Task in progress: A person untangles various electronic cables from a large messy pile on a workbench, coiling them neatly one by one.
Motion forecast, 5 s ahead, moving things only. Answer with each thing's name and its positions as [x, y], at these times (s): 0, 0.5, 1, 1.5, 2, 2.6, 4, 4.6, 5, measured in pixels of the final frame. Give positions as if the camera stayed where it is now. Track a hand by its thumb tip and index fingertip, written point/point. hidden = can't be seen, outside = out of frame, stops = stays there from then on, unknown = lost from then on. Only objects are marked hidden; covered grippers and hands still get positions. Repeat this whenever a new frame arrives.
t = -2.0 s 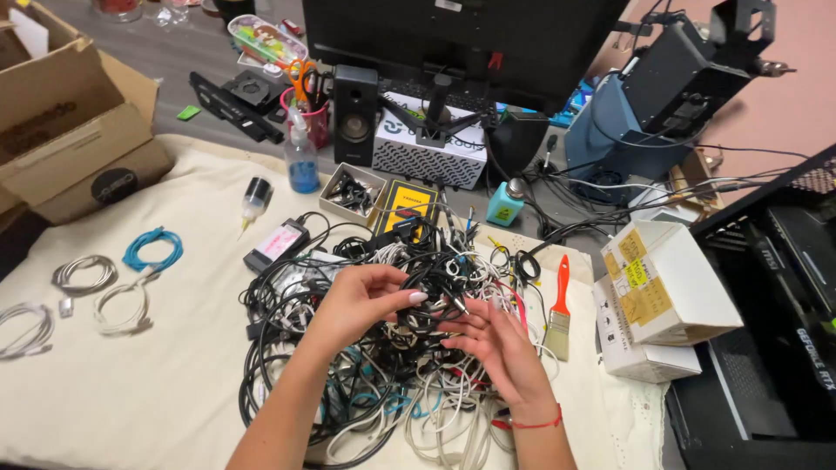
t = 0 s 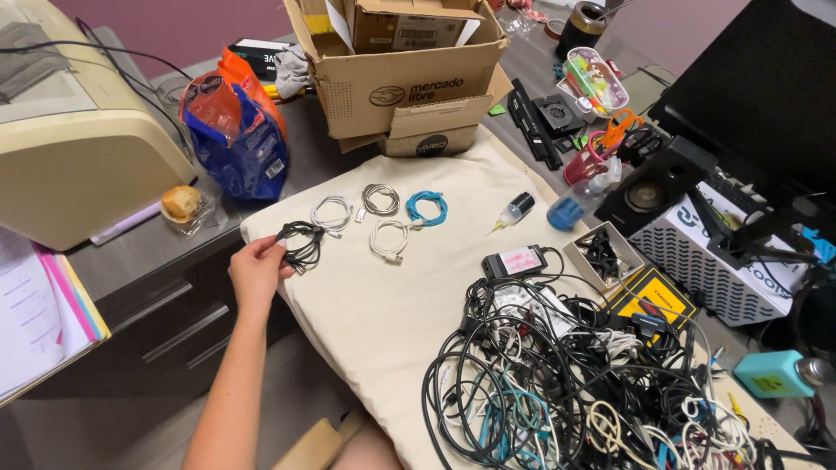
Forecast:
white USB cable: [622, 345] [622, 345] [622, 345] [622, 345] [622, 345] [622, 345] [618, 356] [607, 320] [630, 360]
left hand: [280, 248]/[276, 240] [281, 228]/[276, 221] [374, 273]/[376, 264] [580, 416]/[588, 414] outside/[647, 464] [655, 465]/[626, 447] [617, 342]/[620, 330] [610, 293]/[601, 290] [625, 359]/[636, 341]

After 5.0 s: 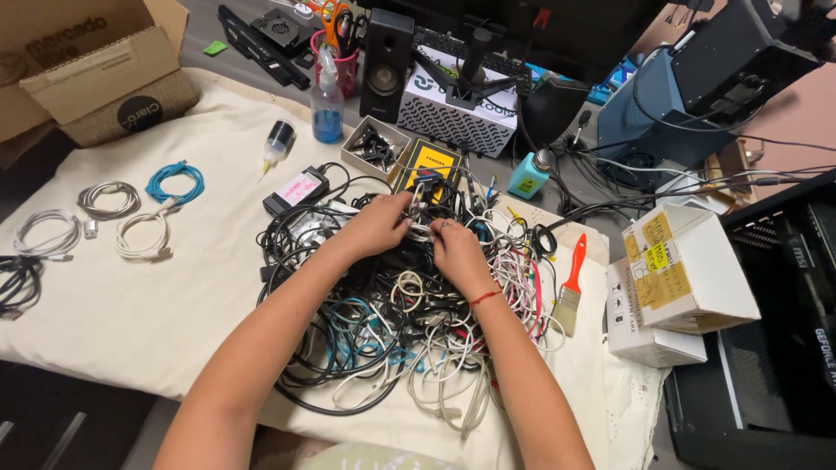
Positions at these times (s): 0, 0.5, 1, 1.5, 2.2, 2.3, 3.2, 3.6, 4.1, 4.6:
white USB cable: [418, 222] [428, 227] [432, 227] [420, 226] [404, 219] [405, 218] [450, 218] [431, 205] [455, 214] [425, 253]
left hand: [410, 223]/[415, 204] [420, 228]/[418, 223] [422, 226]/[418, 220] [402, 219]/[397, 214] [351, 207]/[351, 208] [353, 205]/[352, 205] [440, 238]/[437, 228] [388, 198]/[391, 191] [339, 203]/[367, 192] [290, 226]/[291, 221]
right hand: [434, 240]/[429, 234] [440, 232]/[441, 230] [438, 238]/[438, 225] [439, 248]/[433, 228] [449, 231]/[449, 235] [453, 224]/[456, 228] [462, 219]/[471, 218] [511, 215]/[522, 213] [630, 234]/[632, 239] [584, 279]/[587, 283]

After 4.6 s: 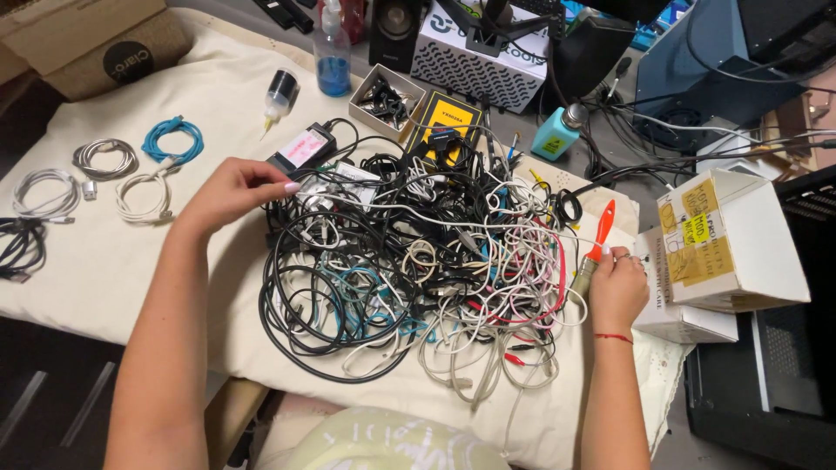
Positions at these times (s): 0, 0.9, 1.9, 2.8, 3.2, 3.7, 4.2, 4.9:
white USB cable: [438, 222] [404, 219] [418, 252] [540, 293] [587, 217] [535, 245] [511, 188] [482, 199]
left hand: [291, 193]/[293, 187] [346, 346]/[351, 287] [378, 265]/[403, 246] [481, 267]/[468, 257] [399, 187]/[391, 200] [371, 234]/[394, 247] [474, 202]/[507, 199] [484, 216]/[508, 207]
right hand: [608, 252]/[611, 256] [449, 286]/[455, 241] [412, 349]/[398, 320] [635, 329]/[657, 320] outside [715, 276]/[715, 281] [529, 230]/[521, 218] [476, 254]/[488, 266]

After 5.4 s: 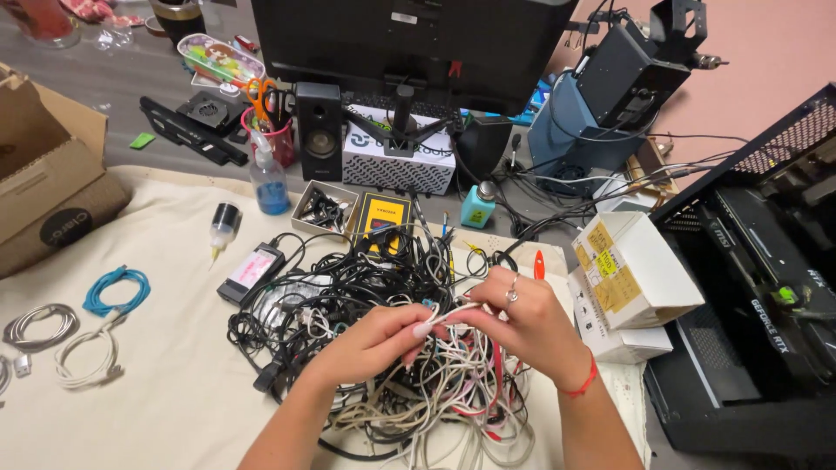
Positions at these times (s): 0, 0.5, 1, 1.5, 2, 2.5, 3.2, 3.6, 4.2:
white USB cable: [441, 316] [379, 283] [406, 289] [431, 316] [399, 292] [436, 328] [419, 320] [421, 309] [416, 296]
left hand: [428, 325]/[445, 341] [371, 280]/[380, 287] [413, 299]/[412, 313] [417, 330]/[421, 348] [398, 299]/[406, 313] [421, 335]/[432, 358] [389, 312]/[393, 333] [392, 307]/[395, 329] [395, 279]/[411, 292]
right hand: [456, 318]/[472, 308] [416, 317]/[432, 329] [424, 336]/[443, 348] [458, 302]/[459, 305] [412, 340]/[419, 337] [457, 334]/[459, 328] [437, 333]/[435, 333] [446, 300]/[438, 293] [439, 301]/[421, 304]

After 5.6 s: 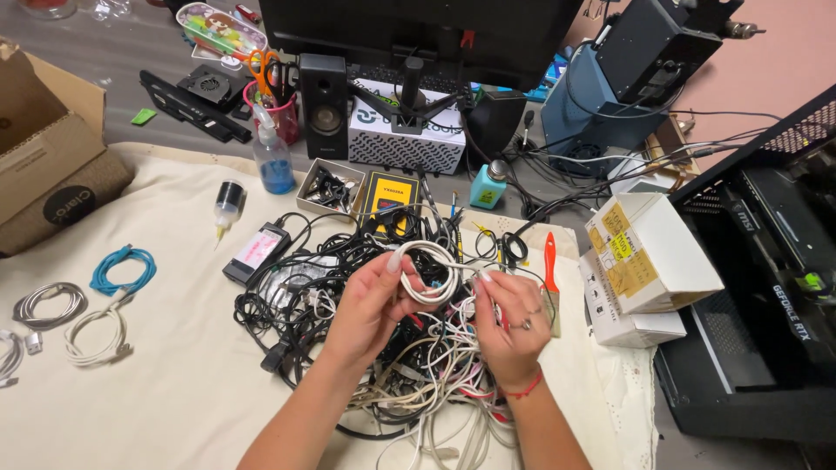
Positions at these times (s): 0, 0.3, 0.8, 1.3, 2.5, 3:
white USB cable: [426, 272] [433, 264] [446, 266] [440, 284] [447, 286] [441, 294]
left hand: [399, 260]/[414, 274] [420, 270]/[435, 270] [429, 274]/[440, 274] [430, 293]/[428, 284] [432, 284]/[431, 275] [435, 300]/[431, 284]
right hand: [477, 283]/[483, 279] [448, 288]/[451, 263] [462, 272]/[453, 262] [444, 296]/[442, 306] [455, 295]/[463, 305] [459, 297]/[461, 307]

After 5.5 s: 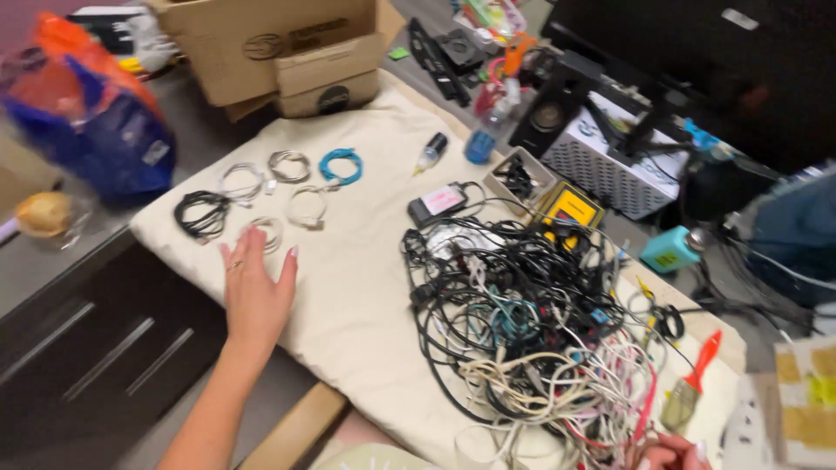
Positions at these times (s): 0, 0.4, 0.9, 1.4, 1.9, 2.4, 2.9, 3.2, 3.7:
tangled teal cable: [511, 317] [511, 317] [511, 317] [511, 317] [511, 317] [506, 312] [489, 323] [473, 317] [483, 317]
left hand: [291, 255]/[264, 232] [433, 321]/[427, 286] [465, 352]/[469, 332] [470, 352]/[472, 348] [469, 355]/[470, 350] [517, 339]/[520, 331] [435, 334]/[439, 329] [404, 323]/[406, 318] [409, 264]/[413, 249]
right hand: [699, 446]/[660, 441] outside outside outside outside outside outside stops

